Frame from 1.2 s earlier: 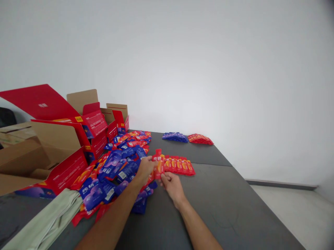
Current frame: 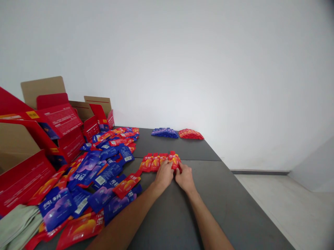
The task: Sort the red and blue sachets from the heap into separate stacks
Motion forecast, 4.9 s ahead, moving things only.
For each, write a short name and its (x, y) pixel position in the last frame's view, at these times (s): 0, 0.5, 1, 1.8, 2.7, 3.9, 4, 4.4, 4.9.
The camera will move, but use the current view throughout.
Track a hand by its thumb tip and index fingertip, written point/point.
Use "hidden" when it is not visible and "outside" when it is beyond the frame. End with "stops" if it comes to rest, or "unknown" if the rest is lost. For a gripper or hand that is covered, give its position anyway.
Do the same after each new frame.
red sachet: (127, 184) (127, 184) (127, 184) (136, 180) (146, 174) (156, 175) (155, 172) (150, 171) (149, 180)
left hand: (172, 169)/(175, 164) (172, 170)/(175, 166) (148, 174)/(150, 171) (139, 166)/(138, 165) (147, 165)/(149, 170) (156, 176)/(155, 186) (156, 176)/(154, 185) (151, 171)/(148, 177) (150, 170)/(147, 177)
right hand: (178, 169)/(178, 164) (178, 172)/(178, 165) (164, 176)/(161, 171) (145, 179)/(142, 183) (151, 178)/(153, 186) (163, 168)/(161, 178) (161, 170)/(159, 176) (153, 176)/(153, 177) (157, 173)/(157, 179)

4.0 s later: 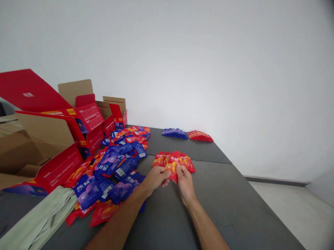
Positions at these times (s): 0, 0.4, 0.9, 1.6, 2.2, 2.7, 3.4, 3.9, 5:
red sachet: (173, 167) (168, 166) (167, 174) (174, 161) (179, 159) (180, 160) stops
left hand: (172, 171)/(170, 179) (168, 166)/(165, 172) (166, 165)/(163, 172) (174, 172)/(173, 160) (177, 168)/(177, 156) (177, 167)/(178, 161) (174, 171)/(176, 164) (144, 170)/(148, 167) (142, 167)/(146, 170)
right hand: (178, 166)/(175, 171) (171, 171)/(169, 172) (174, 169)/(173, 174) (179, 168)/(181, 165) (186, 168)/(186, 161) (185, 169)/(184, 164) (182, 171)/(180, 162) (153, 171)/(149, 173) (143, 173)/(145, 173)

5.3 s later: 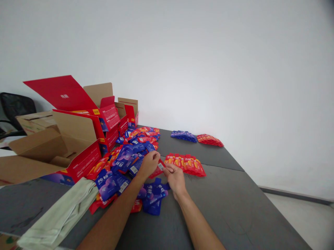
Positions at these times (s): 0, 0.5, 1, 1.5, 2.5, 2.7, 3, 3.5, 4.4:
red sachet: (158, 170) (174, 164) (173, 176) (171, 181) (173, 165) (173, 164) (173, 166) (172, 178) (177, 167)
left hand: (158, 155)/(161, 157) (160, 155)/(159, 166) (174, 169)/(175, 172) (173, 169)/(170, 173) (175, 174)/(172, 178) (174, 172)/(172, 176) (175, 171)/(173, 174) (171, 165)/(171, 174) (173, 167)/(172, 170)
right hand: (163, 168)/(162, 166) (182, 170)/(179, 167) (178, 168)/(177, 166) (174, 171)/(174, 175) (174, 172)/(174, 178) (174, 172)/(175, 179) (174, 172)/(174, 179) (177, 171)/(174, 176) (187, 167)/(186, 166)

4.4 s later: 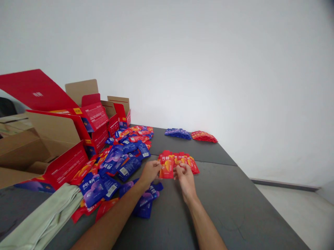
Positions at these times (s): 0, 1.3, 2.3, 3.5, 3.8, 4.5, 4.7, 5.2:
red sachet: (166, 166) (176, 161) stops
red sachet: (106, 208) (106, 208) (106, 208) (112, 207) (111, 209) (150, 182) (157, 180) (161, 179)
left hand: (164, 166)/(164, 169) (173, 158)/(174, 161) (168, 163)/(170, 167) unknown
right hand: (178, 165)/(178, 164) (182, 168)/(182, 162) (178, 167)/(176, 163) (122, 210)/(114, 214) (124, 201)/(113, 202) (161, 173)/(158, 168) (162, 171)/(160, 175) (165, 172)/(166, 180)

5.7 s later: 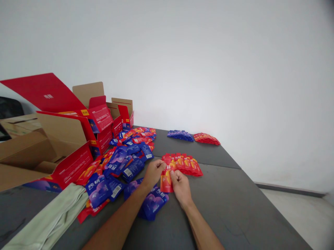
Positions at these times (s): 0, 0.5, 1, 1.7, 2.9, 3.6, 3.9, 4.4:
red sachet: (167, 177) (168, 169) (166, 169) (171, 169) (167, 178) (165, 188) (169, 173) (164, 172)
left hand: (166, 164)/(167, 168) (167, 166)/(165, 173) (163, 164)/(164, 169) (165, 169)/(168, 167) (166, 172)/(167, 172) (170, 172)/(169, 177) (161, 160)/(160, 171) (163, 166)/(160, 163)
right hand: (172, 172)/(175, 182) (174, 171)/(171, 181) (175, 172)/(173, 168) (178, 173)/(176, 169) (173, 175)/(176, 169) (173, 175)/(172, 178) (175, 177)/(171, 176) (170, 176)/(169, 174)

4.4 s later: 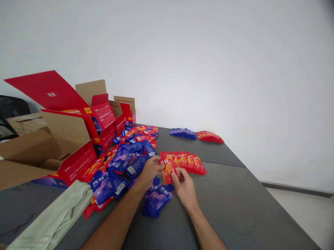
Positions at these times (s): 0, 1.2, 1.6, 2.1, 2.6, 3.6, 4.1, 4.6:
red sachet: (168, 170) (175, 157) stops
left hand: (166, 164)/(163, 161) (172, 164)/(174, 156) (173, 165)/(175, 159) (174, 167)/(173, 162) (174, 169)/(175, 160) (139, 162)/(140, 153) (121, 159)/(115, 149) (124, 160)/(118, 151)
right hand: (173, 174)/(173, 172) (178, 163)/(179, 157) (179, 165)/(178, 158) (179, 167)/(178, 163) (180, 169)/(178, 160) (147, 163)/(143, 158) (135, 165)/(132, 157) (131, 159)/(131, 152)

